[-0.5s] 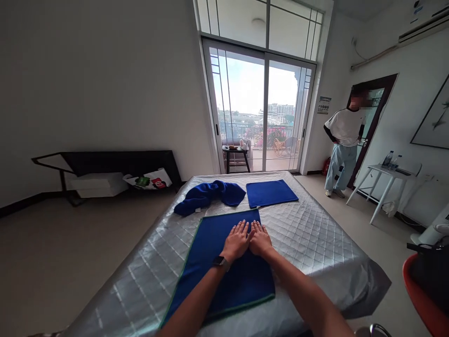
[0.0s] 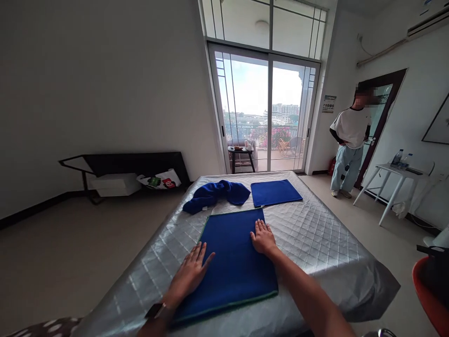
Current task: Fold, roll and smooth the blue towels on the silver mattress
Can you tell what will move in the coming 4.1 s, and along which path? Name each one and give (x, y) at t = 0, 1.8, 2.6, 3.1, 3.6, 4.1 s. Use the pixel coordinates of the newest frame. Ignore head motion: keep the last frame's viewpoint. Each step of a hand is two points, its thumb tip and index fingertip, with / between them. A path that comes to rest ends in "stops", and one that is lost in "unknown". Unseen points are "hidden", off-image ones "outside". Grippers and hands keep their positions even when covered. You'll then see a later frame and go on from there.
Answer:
right hand: (250, 231)/(255, 220) (255, 267)/(259, 249) (259, 275)/(256, 259) (264, 300)/(256, 280) (273, 297)/(264, 287) (277, 293)/(271, 294)

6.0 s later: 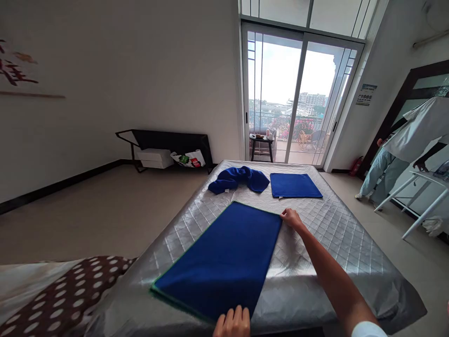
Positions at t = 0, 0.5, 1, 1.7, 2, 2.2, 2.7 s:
blue towel with green trim: (230, 253) (253, 244) (306, 249) (301, 163) (301, 156) (294, 183) (295, 185)
right hand: (282, 215)/(281, 216) (314, 215)/(314, 215) (399, 208)/(392, 198) (345, 140)/(347, 142) unknown

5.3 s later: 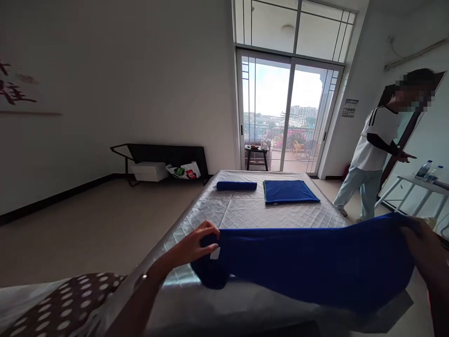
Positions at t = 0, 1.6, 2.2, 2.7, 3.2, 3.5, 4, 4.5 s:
blue towel with white tag: (312, 265) (300, 278) (263, 218) (262, 225) (263, 242) (261, 243) (259, 247) (260, 240)
left hand: (219, 245)/(218, 242) (215, 257)/(221, 256) (190, 174)/(190, 176) (182, 243)/(188, 237) (178, 270)/(181, 269) (190, 224)/(192, 227) (205, 213)/(205, 215) (220, 220)/(219, 213)
right hand: (397, 225)/(396, 218) (389, 245)/(387, 243) (352, 185)/(348, 185) (343, 231)/(340, 230) (347, 254)/(343, 257) (330, 223)/(326, 227) (311, 217)/(311, 212) (301, 216)/(303, 211)

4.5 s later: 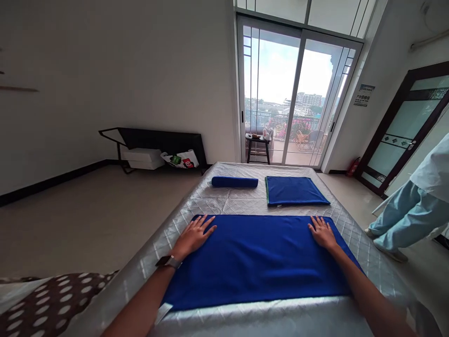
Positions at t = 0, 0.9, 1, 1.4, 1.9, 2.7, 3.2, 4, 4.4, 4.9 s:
left hand: (214, 225)/(213, 216) (213, 224)/(209, 213) (213, 224)/(208, 213) (213, 224)/(208, 214) (214, 224)/(208, 213) (213, 223)/(207, 212) (213, 223)/(208, 213) (212, 223)/(208, 213) (212, 223)/(208, 213) (205, 221)/(203, 211)
right hand: (309, 223)/(311, 215) (244, 226)/(248, 214) (245, 226)/(250, 215) (315, 219)/(319, 212) (292, 216)/(294, 208) (323, 219)/(326, 213) (257, 235)/(265, 221) (309, 241)/(314, 228) (279, 259)/(283, 240) (338, 254)/(343, 241)

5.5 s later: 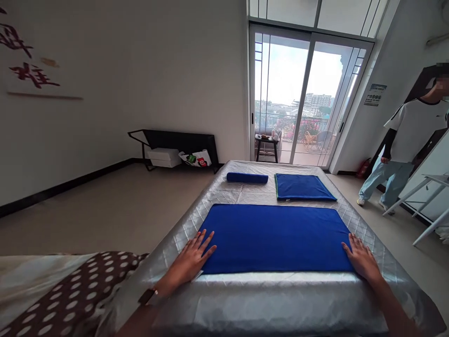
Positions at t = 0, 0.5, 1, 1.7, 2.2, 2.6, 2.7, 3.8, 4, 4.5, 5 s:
blue towel with white tag: (275, 236) (275, 236) (275, 236) (275, 236) (275, 236) (270, 237) (280, 234) (249, 242) (249, 243) (255, 234) (283, 225)
left hand: (210, 248)/(212, 233) (228, 209)/(224, 202) (227, 211)/(222, 203) (232, 210)/(226, 201) (363, 259)/(363, 251) unknown
right hand: (343, 244)/(348, 233) (287, 217)/(289, 208) (303, 213)/(306, 206) (326, 212)/(328, 207) (335, 211)/(333, 209) (336, 208)/(334, 208) (341, 203)/(339, 202) (226, 205)/(222, 202) (227, 203)/(222, 203) (259, 186)/(256, 185) (321, 169)/(319, 165)

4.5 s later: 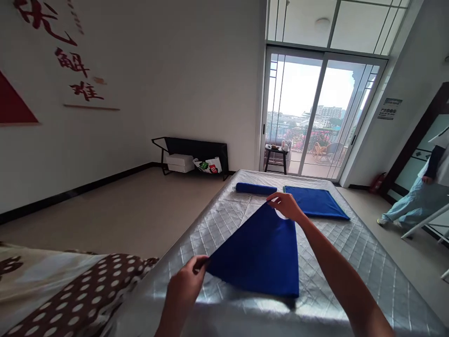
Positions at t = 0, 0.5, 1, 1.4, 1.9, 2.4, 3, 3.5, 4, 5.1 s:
blue towel with white tag: (261, 253) (292, 250) (309, 239) (273, 257) (277, 257) (280, 254) (288, 288) (290, 288) (286, 206) (275, 252)
left hand: (208, 258)/(208, 259) (281, 283)/(275, 283) (270, 249)/(276, 243) (228, 277)/(231, 276) (227, 277)/(230, 267) (232, 266)/(232, 260) (224, 263)/(225, 249) (223, 243)/(221, 235) (238, 195)/(237, 192) (233, 274)/(233, 276)
right hand: (268, 202)/(265, 201) (336, 190)/(334, 185) (300, 182)/(296, 178) (294, 255)/(290, 254) (330, 298)/(322, 300) (340, 293)/(332, 286) (395, 287)/(377, 272) (405, 287)/(386, 269) (350, 208)/(345, 205) (322, 277)/(314, 273)

